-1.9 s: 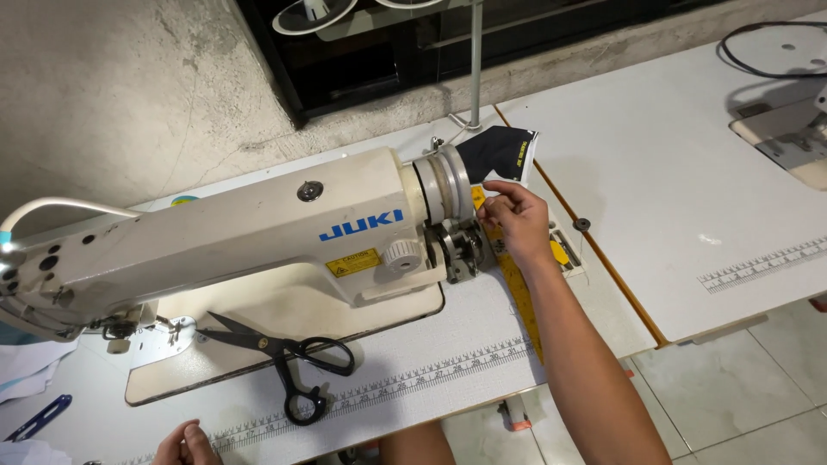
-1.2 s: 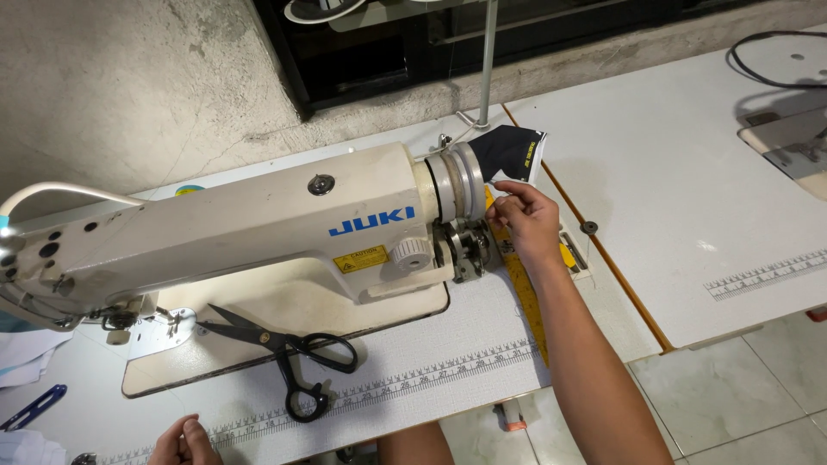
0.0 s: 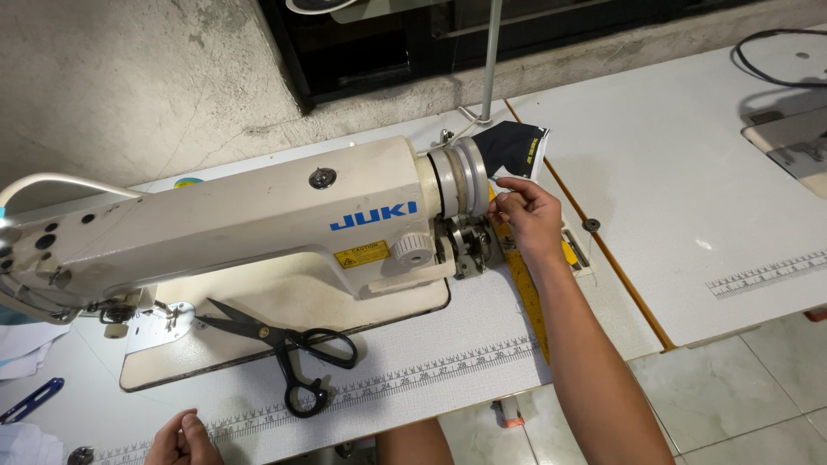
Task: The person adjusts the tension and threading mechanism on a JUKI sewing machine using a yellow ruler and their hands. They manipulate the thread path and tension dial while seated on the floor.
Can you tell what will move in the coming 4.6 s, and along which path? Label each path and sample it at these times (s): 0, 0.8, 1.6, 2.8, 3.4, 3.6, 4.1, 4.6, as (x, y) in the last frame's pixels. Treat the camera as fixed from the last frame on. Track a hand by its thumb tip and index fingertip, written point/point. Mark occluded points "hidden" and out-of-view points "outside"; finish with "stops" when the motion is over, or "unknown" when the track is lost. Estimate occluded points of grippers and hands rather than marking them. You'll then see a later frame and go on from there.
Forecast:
yellow ruler: (522, 276) (522, 276) (522, 276) (534, 271) (592, 225) (573, 191) (570, 174) (571, 170)
right hand: (499, 196)/(495, 183) (498, 195)/(495, 180) (509, 214)/(512, 201) (518, 262)/(529, 262) (574, 213)/(560, 225) (548, 181)/(546, 196) (547, 163)/(546, 175) (552, 158)/(551, 164)

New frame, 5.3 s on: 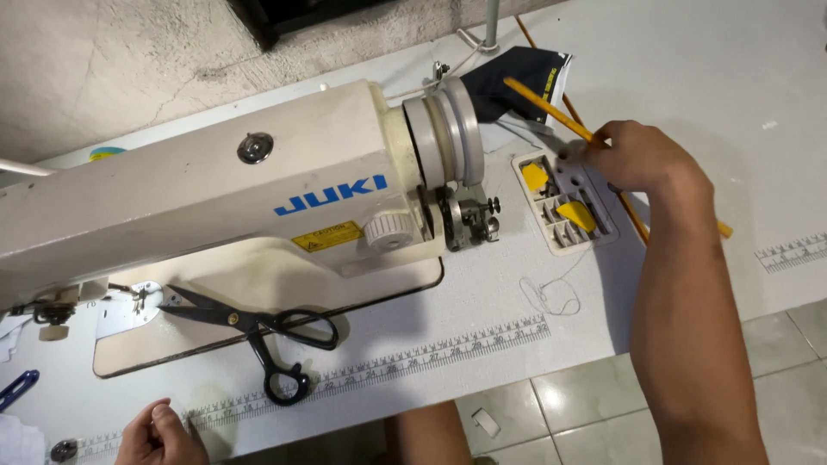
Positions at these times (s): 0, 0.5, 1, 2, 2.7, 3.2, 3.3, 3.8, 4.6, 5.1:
yellow ruler: (618, 156) (549, 221) (539, 221) (577, 141) (569, 172) (538, 180) (539, 179) (550, 187) (535, 147) (555, 176)
right hand: (579, 151)/(590, 153) (498, 237)/(530, 228) (488, 247)/(523, 226) (531, 127)/(545, 125) (515, 211)/(536, 158) (488, 256)/(510, 157) (491, 259)/(511, 158) (483, 221)/(510, 170) (516, 153)/(524, 167) (517, 171)/(523, 177)

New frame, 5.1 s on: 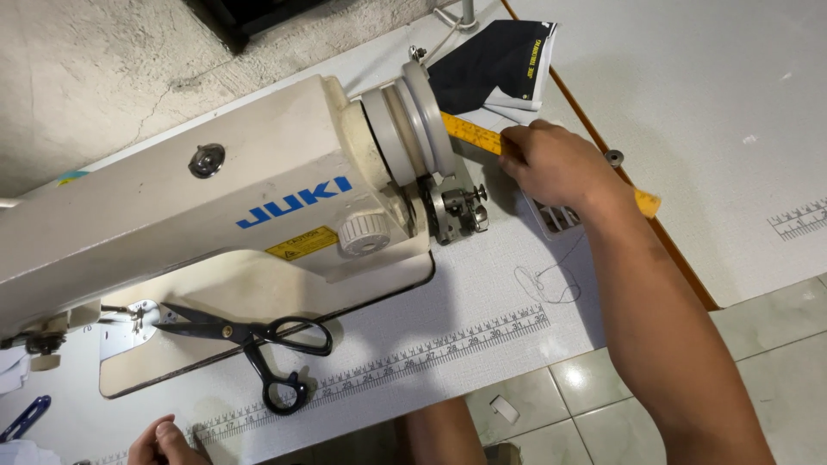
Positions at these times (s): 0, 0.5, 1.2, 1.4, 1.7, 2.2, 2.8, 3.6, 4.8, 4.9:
yellow ruler: (543, 161) (566, 169) stops
left hand: (160, 425)/(170, 418) (165, 427)/(175, 417) (168, 428)/(178, 415) (167, 426)/(176, 413) (169, 431)/(178, 416) (174, 428)/(183, 414) (172, 430)/(179, 416) (180, 422)/(188, 412) stops
right hand: (503, 160)/(511, 165) (496, 200)/(492, 188) (488, 194)/(484, 184) (486, 190)/(482, 180) (485, 186)/(477, 179) (514, 174)/(498, 181) (500, 233)/(494, 214) (649, 122)/(633, 117) (486, 201)/(483, 201) (495, 200)/(487, 194)

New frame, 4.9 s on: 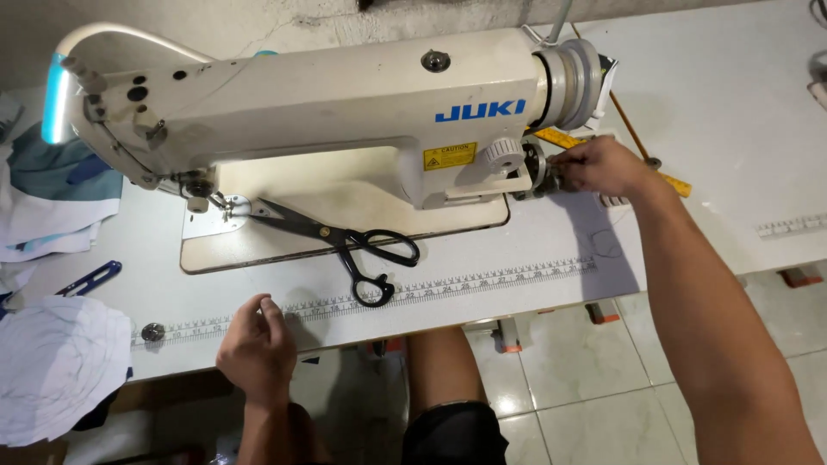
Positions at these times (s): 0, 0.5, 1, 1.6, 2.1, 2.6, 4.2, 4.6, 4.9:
small metal bobbin: hidden hidden (464, 416) (457, 403) hidden hidden hidden (479, 441) (413, 449)
left hand: (263, 303)/(269, 299) (284, 357)/(205, 356) (453, 355)/(463, 368) (442, 358)/(428, 387) (428, 352)/(425, 364) (556, 458)/(556, 449) (352, 401)/(320, 358) (490, 443)/(491, 415) (441, 453)/(441, 405)
right hand: (564, 170)/(552, 168) (621, 248)/(609, 240) (465, 415)/(481, 402) (466, 399)/(466, 372) (489, 455)/outside (549, 413)/(536, 417) outside (497, 429)/(480, 380) (486, 436)/(485, 410)

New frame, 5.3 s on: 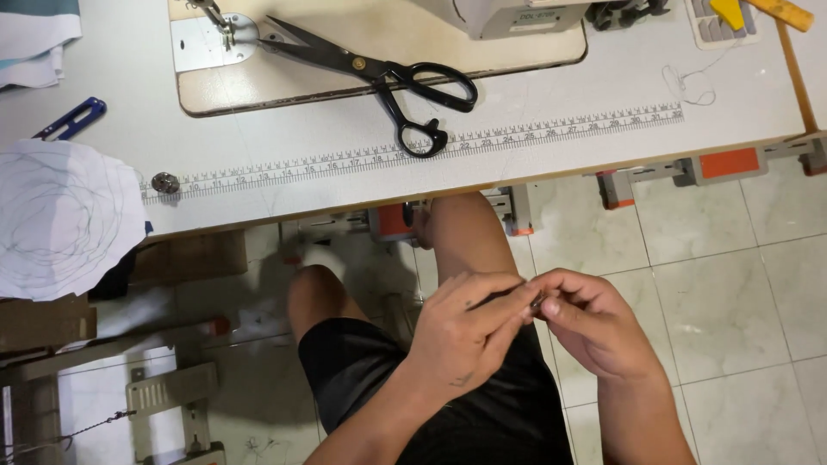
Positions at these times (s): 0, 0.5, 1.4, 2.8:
small metal bobbin: (538, 304) (528, 316) hidden (510, 287)
left hand: (521, 304)/(536, 285) (513, 320)/(512, 318) (488, 315)/(488, 314) (480, 326)/(483, 323)
right hand: (543, 305)/(524, 297) (536, 319)/(524, 306) (502, 309)/(475, 291) (522, 287)/(506, 280)

